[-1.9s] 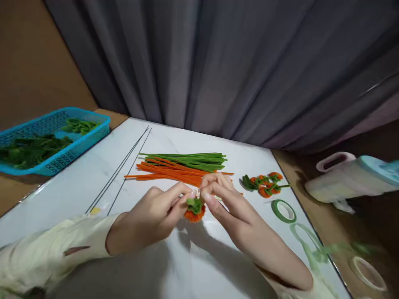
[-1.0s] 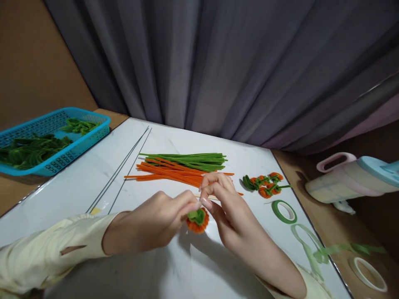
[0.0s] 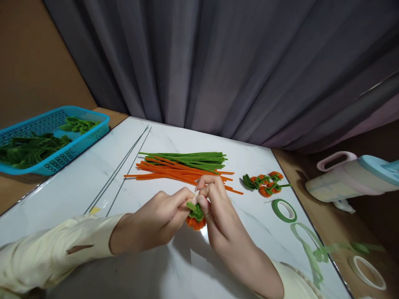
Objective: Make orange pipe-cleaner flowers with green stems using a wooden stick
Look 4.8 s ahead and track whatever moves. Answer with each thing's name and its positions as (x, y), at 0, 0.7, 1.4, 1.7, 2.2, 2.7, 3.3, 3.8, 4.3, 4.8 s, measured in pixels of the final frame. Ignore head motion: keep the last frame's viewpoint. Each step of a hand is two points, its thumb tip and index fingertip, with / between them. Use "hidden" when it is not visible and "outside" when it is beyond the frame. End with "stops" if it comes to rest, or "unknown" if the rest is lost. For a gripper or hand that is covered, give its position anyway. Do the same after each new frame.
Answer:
orange pipe-cleaner flower with green stem: (196, 218) (201, 210) (198, 212) (199, 214) (203, 203) (206, 203) (205, 209) (201, 207) (204, 210) (202, 201)
left hand: (184, 206)/(184, 217) (204, 209)/(201, 210) (204, 213)/(197, 219) (197, 216)/(197, 224) (194, 216)/(198, 197) (202, 205)/(207, 206) (204, 221)/(198, 218) (189, 213)/(178, 217) (190, 211)/(189, 230) (194, 210)/(195, 221)
right hand: (203, 196)/(199, 210) (211, 203)/(207, 208) (206, 202)/(201, 210) (206, 204)/(204, 212) (216, 200)/(208, 205) (219, 203)/(209, 204) (218, 217)/(209, 212) (210, 193)/(206, 204) (212, 197)/(206, 206) (214, 199)/(205, 200)

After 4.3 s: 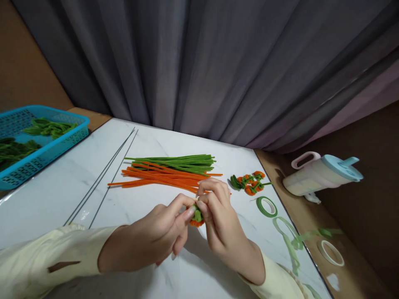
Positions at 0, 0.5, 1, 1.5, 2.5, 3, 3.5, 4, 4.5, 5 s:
orange pipe-cleaner flower with green stem: (197, 216) (195, 207) (197, 215) (194, 216) (197, 220) (193, 216) (195, 222) (195, 208) (186, 227) (186, 230)
left hand: (184, 218)/(183, 237) (188, 216)/(189, 228) unknown
right hand: (204, 202)/(200, 212) (207, 204)/(198, 206) (208, 223)/(202, 223) (211, 221)/(200, 229) (214, 219)/(202, 226) (202, 212)/(197, 224) (201, 205)/(199, 224) (203, 216)/(196, 203) (189, 231)/(187, 224) (192, 230)/(188, 227)

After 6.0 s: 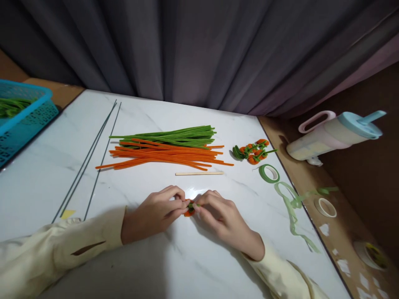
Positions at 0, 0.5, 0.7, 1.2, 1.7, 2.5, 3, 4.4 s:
orange pipe-cleaner flower with green stem: (190, 208) (187, 210) (186, 208) (188, 204) (185, 212) (184, 208) (186, 212) (187, 217)
left hand: (181, 204)/(184, 214) (183, 204)/(186, 208) (183, 206)/(187, 207) (182, 206)/(185, 207) (191, 205)/(192, 206) (185, 214)/(191, 207) (184, 215)/(193, 210) (188, 210)/(190, 213)
right hand: (198, 207)/(195, 212) (196, 213)/(190, 213) (195, 209)/(193, 215) (187, 216)/(193, 220) (194, 211)/(193, 225) (190, 209)/(189, 223) (192, 213)/(188, 224) (199, 213)/(195, 198)

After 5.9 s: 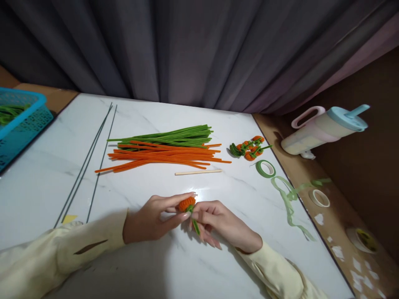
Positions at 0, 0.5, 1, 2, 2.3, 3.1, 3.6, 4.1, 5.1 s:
orange pipe-cleaner flower with green stem: (188, 206) (189, 207) (191, 212) hidden hidden outside outside outside outside
left hand: (185, 215)/(195, 194) (182, 217)/(196, 198) (183, 221)/(199, 202) (193, 202)/(203, 204) (192, 203)/(202, 203) unknown
right hand: (190, 213)/(194, 227) (192, 217)/(194, 230) (199, 221)/(189, 220) (183, 227)/(188, 245) (183, 226)/(187, 245) outside outside outside outside

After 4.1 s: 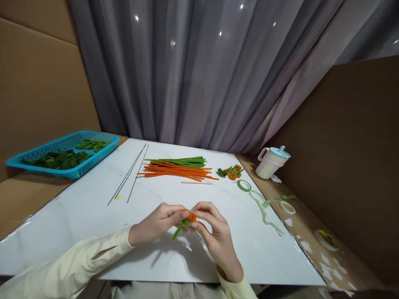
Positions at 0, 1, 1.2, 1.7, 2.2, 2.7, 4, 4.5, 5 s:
left hand: (188, 211)/(193, 223) (184, 217)/(192, 217) (184, 217)/(189, 219) (185, 219)/(190, 220) (187, 222)/(189, 225) (189, 217)/(190, 219) (188, 207)/(183, 221) (188, 209)/(185, 224) (188, 206)/(183, 218)
right hand: (194, 220)/(188, 215) (196, 216)/(190, 211) (195, 216)/(190, 215) (195, 219)/(192, 218) (195, 220)/(194, 220) (196, 219)/(193, 220) (190, 212)/(185, 212) (190, 210)/(188, 212) (192, 213)/(191, 206)

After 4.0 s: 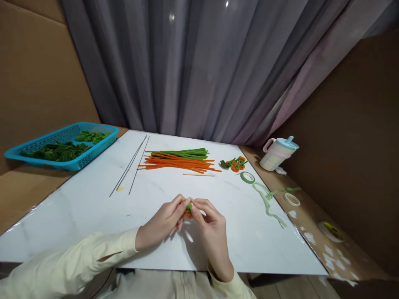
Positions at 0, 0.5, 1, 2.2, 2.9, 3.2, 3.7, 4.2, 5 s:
orange pipe-cleaner flower with green stem: (188, 210) (188, 212) (187, 207) (188, 212) (187, 218) (189, 215) (188, 210) (187, 208) (191, 230)
left hand: (189, 200)/(185, 214) (190, 202)/(187, 217) (190, 198)/(185, 211) (191, 201)/(183, 217) (195, 216)/(187, 221) (193, 209)/(190, 217) (192, 205)/(187, 208) (191, 202)/(184, 209) (193, 226)/(189, 230)
right hand: (192, 205)/(187, 205) (192, 203)/(190, 204) (193, 205)/(192, 198) (191, 218)/(187, 209) (178, 228)/(181, 191) (180, 229)/(183, 193) (186, 213)/(181, 196) (187, 212)/(184, 196) (172, 260)/(180, 192)

